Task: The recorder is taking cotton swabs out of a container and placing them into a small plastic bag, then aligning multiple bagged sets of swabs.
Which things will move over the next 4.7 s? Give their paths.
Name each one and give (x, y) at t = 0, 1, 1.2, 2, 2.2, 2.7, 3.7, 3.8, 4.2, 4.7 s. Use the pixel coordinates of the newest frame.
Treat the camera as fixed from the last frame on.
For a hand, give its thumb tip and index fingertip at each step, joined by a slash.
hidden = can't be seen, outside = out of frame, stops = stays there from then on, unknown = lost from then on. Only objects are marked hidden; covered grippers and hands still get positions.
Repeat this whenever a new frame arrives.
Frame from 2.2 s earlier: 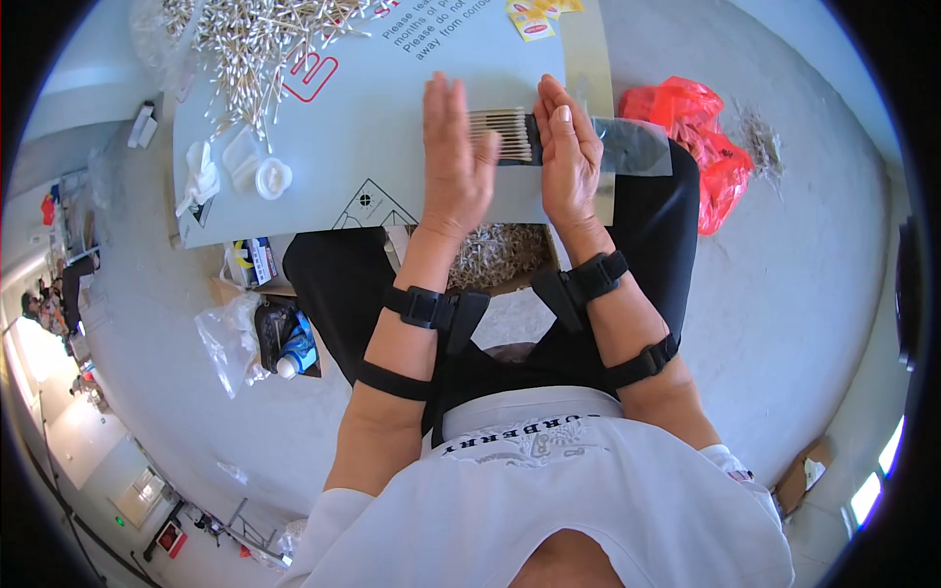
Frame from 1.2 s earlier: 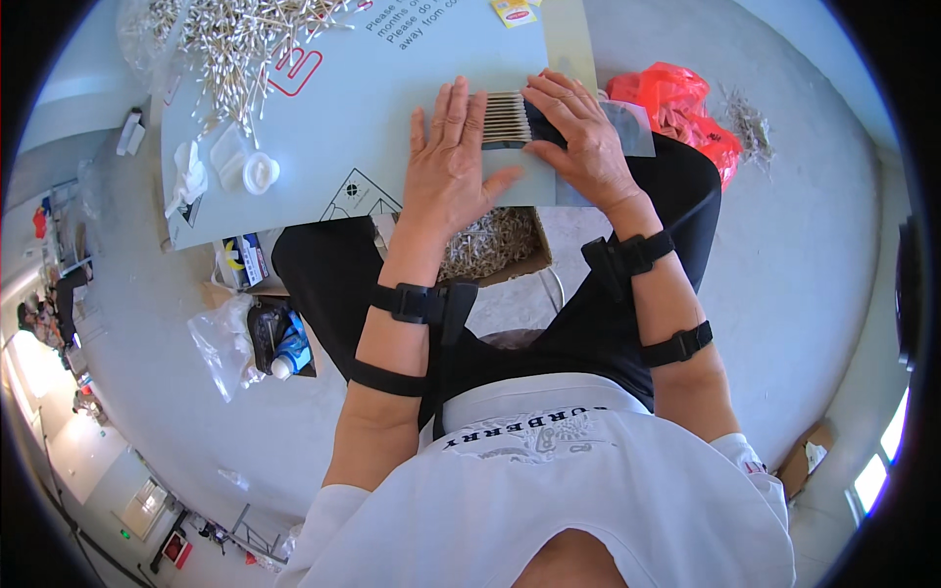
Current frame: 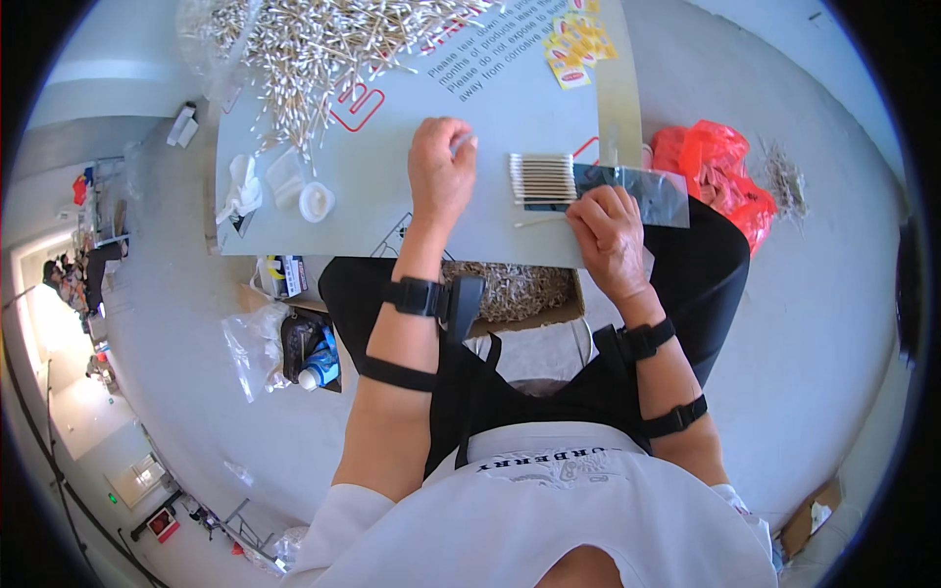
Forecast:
row of cotton swabs: (543, 178) (550, 177) (543, 179) (556, 184) (556, 184) (558, 181) (562, 181) (573, 179) (596, 186) (613, 189)
small clear plastic bag: (651, 197) (651, 197) (651, 197) (651, 197) (651, 197) (631, 188) (618, 180) stops
left hand: (470, 141)/(469, 134) (546, 141)/(547, 139) (508, 138)/(516, 126) (566, 214)/(541, 150) (568, 225)/(547, 159) (565, 218)/(548, 154) (579, 216)/(553, 153) (589, 215)/(561, 150) (609, 225)/(589, 160) (623, 219)/(605, 158)
right hand: (574, 218)/(577, 215) (568, 264)/(571, 258) (575, 210)/(575, 191) (576, 204)/(574, 152) (570, 208)/(566, 164) (625, 189)/(631, 186) (624, 183)/(629, 182) (624, 180)/(633, 186) (619, 185)/(626, 189) (622, 175)/(630, 178)

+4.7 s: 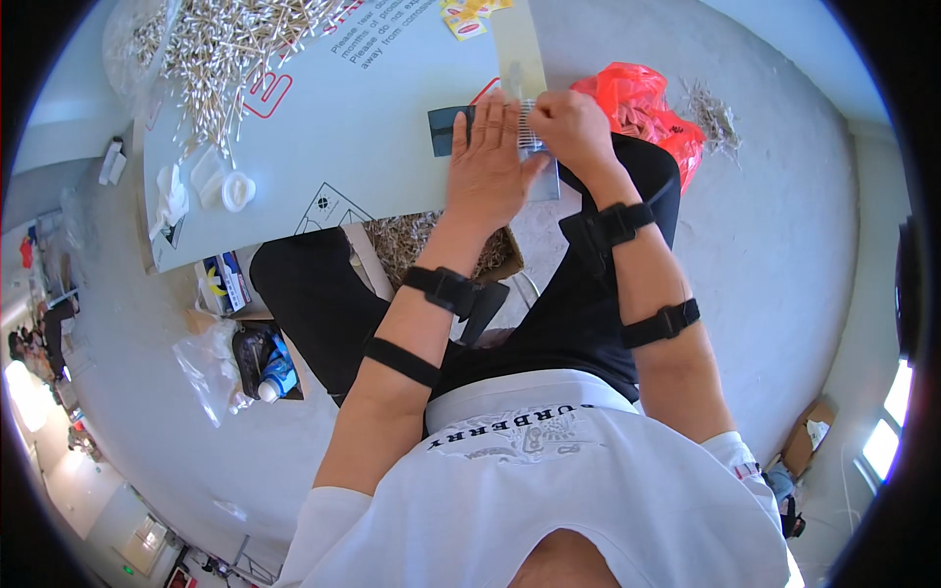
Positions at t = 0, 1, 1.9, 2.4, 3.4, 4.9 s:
row of cotton swabs: (523, 126) (545, 122) (538, 124) stops
small clear plastic bag: (531, 118) (564, 121) stops
yellow paper label: (465, 24) (465, 24) (465, 24) (465, 24) (465, 24) (478, 77)
left hand: (541, 156)/(512, 101) (525, 108)/(497, 70) (544, 169)/(522, 103) (542, 175)/(524, 107) (529, 173)/(490, 112) (472, 84)/(463, 61)
right hand: (532, 114)/(542, 118) (562, 115)/(550, 126) (562, 116)/(554, 128) (549, 128)/(548, 125) (560, 137)/(567, 153) (543, 132)/(548, 129)

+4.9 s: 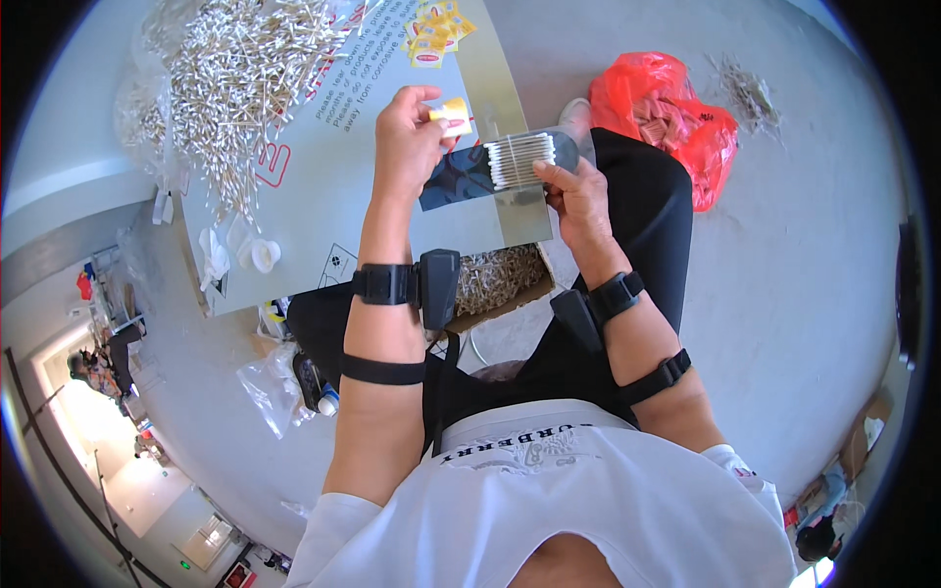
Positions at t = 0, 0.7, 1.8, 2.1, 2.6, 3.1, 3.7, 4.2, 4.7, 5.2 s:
row of cotton swabs: (520, 160) (521, 160) (532, 162) (537, 158) (528, 156) (501, 162) stops
yellow paper label: (451, 119) (486, 166) (529, 156) (533, 153) (531, 156) (508, 159) stops
loose handful of cotton swabs: hidden hidden hidden hidden hidden hidden (311, 42) (277, 67) (274, 141) (246, 172)
left hand: (453, 123)/(440, 100) (471, 161)/(471, 146) (507, 135)/(515, 124) (521, 170)/(507, 138) (535, 186)/(528, 131) (380, 155)/(348, 130) (327, 120)/(298, 94) (315, 116)/(292, 96) (346, 142)/(315, 122) (347, 194)/(316, 170)
right hand: (536, 160)/(543, 154) (546, 134)/(543, 139) unknown

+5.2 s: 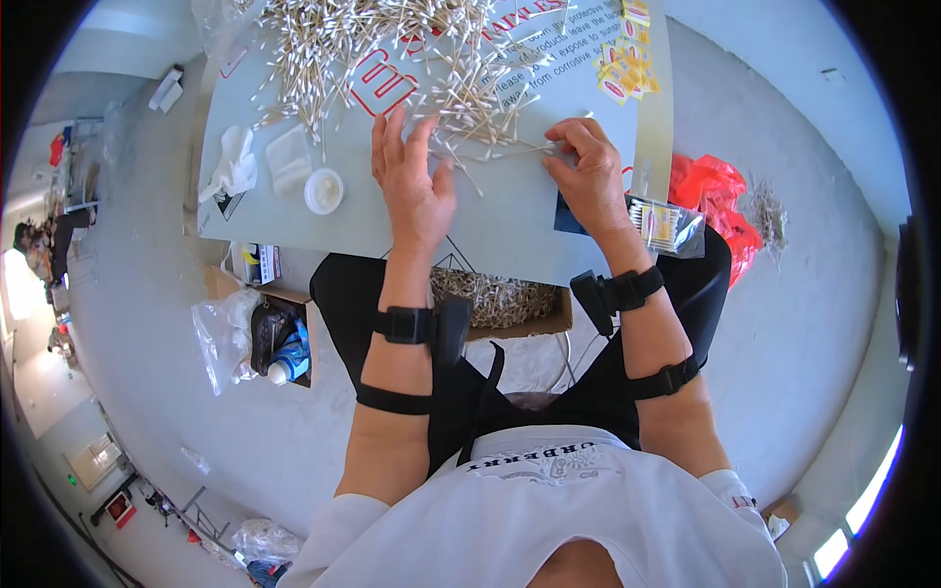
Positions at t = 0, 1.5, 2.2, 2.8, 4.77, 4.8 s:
small row of cotton swabs: hidden (503, 184) (518, 194) (527, 193) (536, 194) (537, 194)
left hand: (449, 166)/(438, 124) (451, 154)/(453, 147) (511, 199)/(507, 170) (529, 202)/(527, 166) (494, 167)/(493, 136) (495, 166)/(494, 136)
right hand: (547, 162)/(550, 152) (579, 158)/(577, 149) (551, 140)/(543, 131) (537, 158)/(539, 154) (584, 176)/(575, 146) (582, 179)/(573, 149)

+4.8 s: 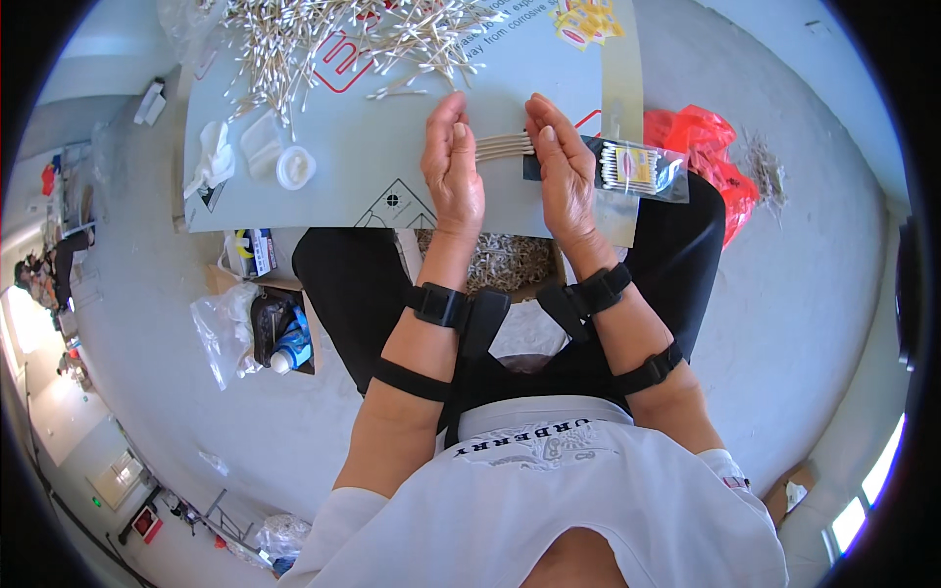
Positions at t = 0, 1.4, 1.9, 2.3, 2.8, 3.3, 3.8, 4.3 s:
left hand: (456, 122)/(455, 95) (397, 110)/(385, 85) (427, 55)/(419, 47) (417, 73)/(421, 50) (445, 85)/(459, 67) (434, 82)/(436, 78) (484, 119)/(481, 116) (467, 143)/(466, 131)
right hand: (549, 127)/(538, 99) (526, 133)/(535, 112) (485, 70)/(497, 60) (527, 107)/(529, 98) (522, 101)/(523, 92) (525, 125)/(534, 102) (529, 131)/(536, 121) (525, 118)/(532, 108)

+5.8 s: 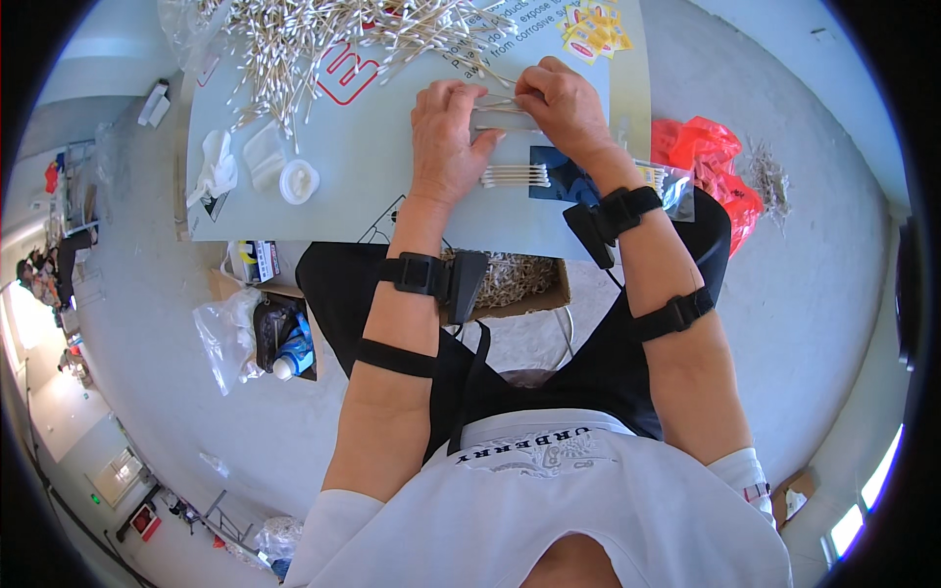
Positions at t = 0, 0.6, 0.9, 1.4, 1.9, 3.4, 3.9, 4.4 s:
small bunch of cotton swabs: (497, 104) (506, 122) (525, 144) (511, 136) (511, 136) (511, 136) (511, 136) (527, 148)
pair of cotton swabs: hidden hidden hidden hidden hidden (485, 45) (503, 92) (527, 138)
left hand: (497, 132)/(487, 98) (497, 136)/(494, 114) (503, 147)/(500, 140) (499, 130)/(497, 119) (480, 107)/(485, 101) (460, 72)/(462, 52) (448, 55)/(450, 36) (528, 175)/(507, 112)
right hand: (522, 94)/(526, 90) (531, 113)/(531, 107) (527, 92)/(531, 82) (529, 73)/(537, 66) (529, 81)/(535, 67) (500, 53)/(512, 42) (534, 91)/(533, 92) (574, 134)/(571, 121)

